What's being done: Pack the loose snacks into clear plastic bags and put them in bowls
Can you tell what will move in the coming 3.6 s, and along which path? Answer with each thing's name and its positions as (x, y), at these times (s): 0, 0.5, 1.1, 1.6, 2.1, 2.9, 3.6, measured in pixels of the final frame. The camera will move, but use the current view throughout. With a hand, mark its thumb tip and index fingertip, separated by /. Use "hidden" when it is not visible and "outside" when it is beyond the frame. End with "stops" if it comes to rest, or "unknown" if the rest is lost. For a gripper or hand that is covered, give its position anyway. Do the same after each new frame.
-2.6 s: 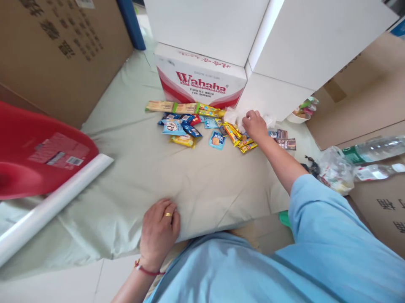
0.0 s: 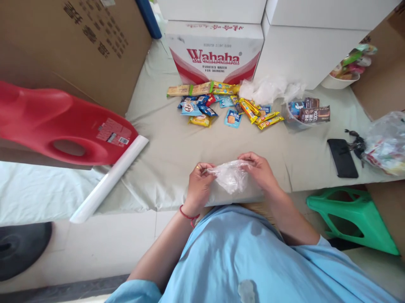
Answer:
clear plastic bag: (230, 176) (231, 176) (240, 172) (232, 175) (229, 176) (216, 162) (215, 166)
left hand: (218, 173)/(211, 170) (210, 166)/(210, 165) (211, 170)/(214, 167) (199, 169)/(198, 168) (196, 177)/(190, 177) (214, 150)/(214, 149) (201, 150)/(202, 157)
right hand: (236, 165)/(239, 163) (242, 161)/(244, 166) (254, 159)/(255, 163) (255, 158)/(256, 160) (262, 149)/(262, 150) (229, 125)/(231, 126) (220, 148)/(223, 154)

